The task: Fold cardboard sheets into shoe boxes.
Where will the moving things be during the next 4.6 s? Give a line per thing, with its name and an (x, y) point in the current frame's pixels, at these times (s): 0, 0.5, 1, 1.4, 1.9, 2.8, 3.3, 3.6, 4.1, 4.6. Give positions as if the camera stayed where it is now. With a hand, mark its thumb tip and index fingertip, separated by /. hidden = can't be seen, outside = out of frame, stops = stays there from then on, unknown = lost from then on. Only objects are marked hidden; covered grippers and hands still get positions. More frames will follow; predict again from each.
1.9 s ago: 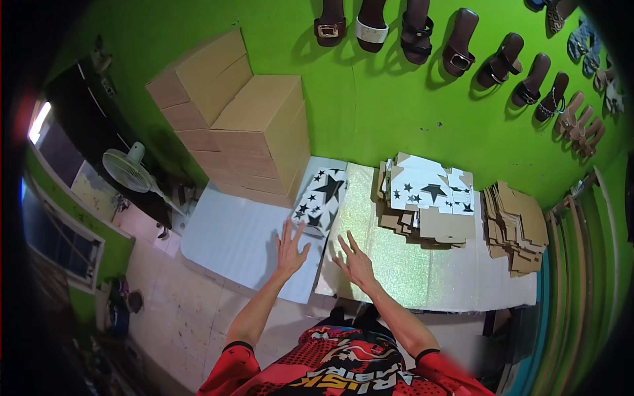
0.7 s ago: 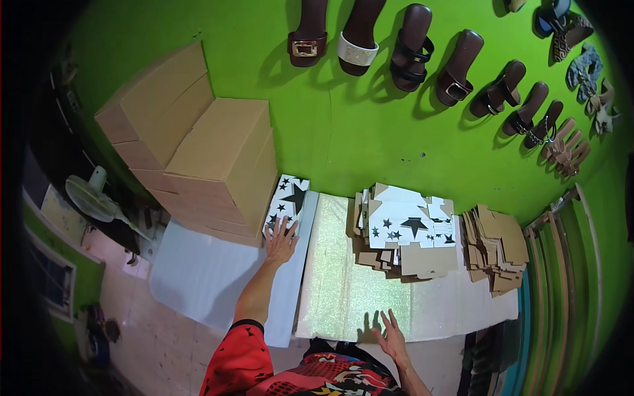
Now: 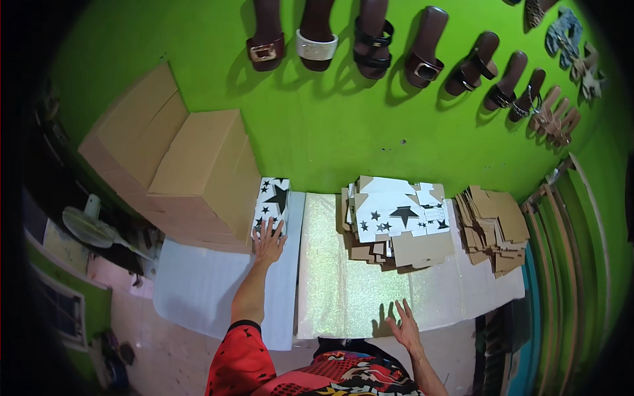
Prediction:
star-printed foldable cardboard shoe box: (403, 218) (403, 218) (395, 220) (370, 266) (371, 278) (340, 308) (345, 315) (346, 312) (348, 308) (350, 307)
left hand: (284, 238)/(279, 221) (327, 243)/(318, 223) (348, 246)/(345, 251) (311, 284)/(299, 279) (322, 276)/(306, 263) (294, 295)/(294, 294) (298, 311)/(295, 302) (308, 309)/(305, 299) (320, 287)/(310, 299) (323, 289)/(314, 279)
right hand: (386, 319)/(397, 301) (397, 283)/(406, 265) (392, 284)/(399, 263) (396, 272)/(401, 259) (370, 262)/(369, 249) (363, 334)/(355, 324) (384, 307)/(394, 302) (383, 304)/(393, 294) (373, 284)/(382, 279) (372, 287)/(384, 272)

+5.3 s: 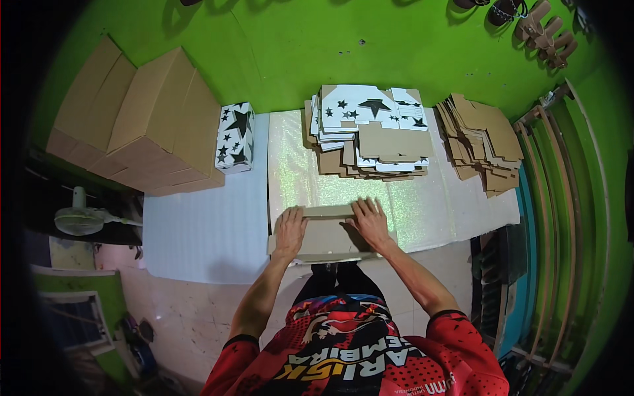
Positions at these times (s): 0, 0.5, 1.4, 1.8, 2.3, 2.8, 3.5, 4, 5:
star-printed foldable cardboard shoe box: (328, 235) (329, 228) (325, 222) (327, 222) (328, 223) (327, 220) (331, 227) stops
left hand: (304, 220)/(299, 206) (320, 263)/(321, 238) (319, 218)/(309, 192) (318, 220)/(302, 198) (273, 228)/(254, 213) (265, 223)/(259, 202) (291, 208)/(289, 203) (295, 238)/(295, 231) (293, 237)/(294, 230)
right hand: (343, 222)/(352, 207) (346, 258)/(343, 235) (324, 228)/(326, 197) (333, 215)/(347, 188) (374, 218)/(385, 194) (372, 193)/(374, 177) (374, 201)/(373, 196) (367, 228)/(366, 219) (361, 236)/(358, 226)

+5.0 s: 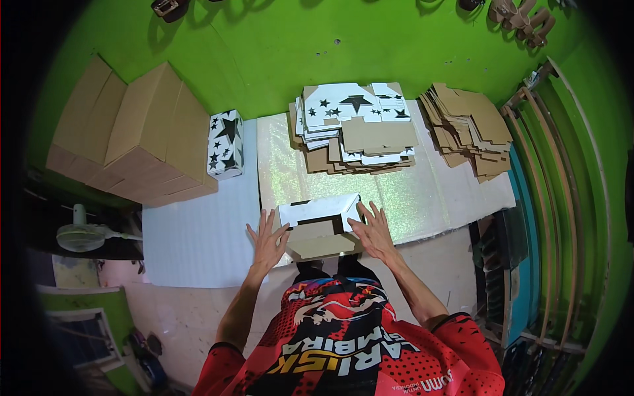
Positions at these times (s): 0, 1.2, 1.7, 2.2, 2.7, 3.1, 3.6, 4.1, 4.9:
star-printed foldable cardboard shoe box: (321, 227) (321, 227) (322, 225) (323, 217) (316, 217) (316, 217) (316, 217) (317, 218) (303, 220)
left hand: (287, 235)/(287, 228) (284, 236)/(291, 226) (300, 258)/(295, 234) (296, 234)/(281, 214) (324, 242)/(322, 219) (325, 242)/(325, 221) (322, 240)/(325, 222) (323, 241)/(325, 223) (287, 224)/(289, 206)
right hand: (352, 229)/(350, 220) (356, 225)/(350, 220) (360, 244)/(354, 222) (352, 225)/(362, 207) (342, 217)/(342, 192) (333, 210)/(338, 191) (334, 200)/(336, 195) (333, 200)/(336, 197) (324, 260)/(325, 252)

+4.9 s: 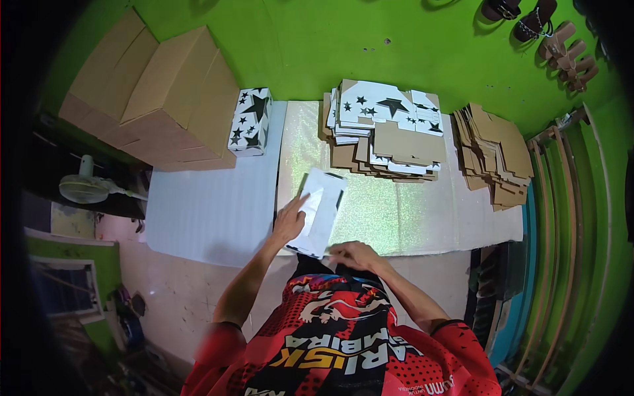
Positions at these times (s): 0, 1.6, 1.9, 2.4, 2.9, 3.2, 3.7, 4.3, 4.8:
star-printed foldable cardboard shoe box: (317, 213) (321, 206) (330, 211) (325, 212) (332, 204) stops
left hand: (301, 214)/(307, 196) (285, 237)/(272, 213) (282, 231)/(279, 221) (274, 214)/(280, 212) (291, 219)/(285, 208) (291, 231)/(287, 216) (294, 233)/(287, 213) (290, 225)/(290, 206) (288, 204)/(286, 187)
right hand: (332, 258)/(334, 249) (365, 203)/(368, 194) (380, 223)/(380, 212) (346, 221)/(348, 207) (367, 216)/(374, 202) (369, 241)/(371, 234) (364, 240)/(365, 230) (371, 229)/(370, 220) (378, 202)/(378, 193)

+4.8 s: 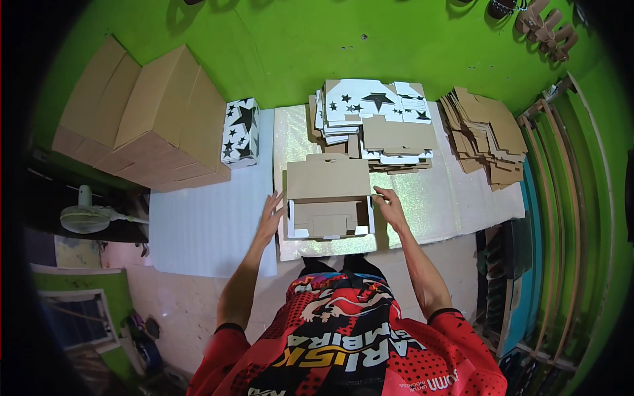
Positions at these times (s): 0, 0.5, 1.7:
star-printed foldable cardboard shoe box: (330, 203) (330, 216) (331, 219)
left hand: (287, 210)/(283, 193) (285, 204)/(289, 195) (316, 247)/(319, 220)
right hand: (375, 197)/(374, 188) (377, 196)/(371, 191) (355, 242)/(352, 238)

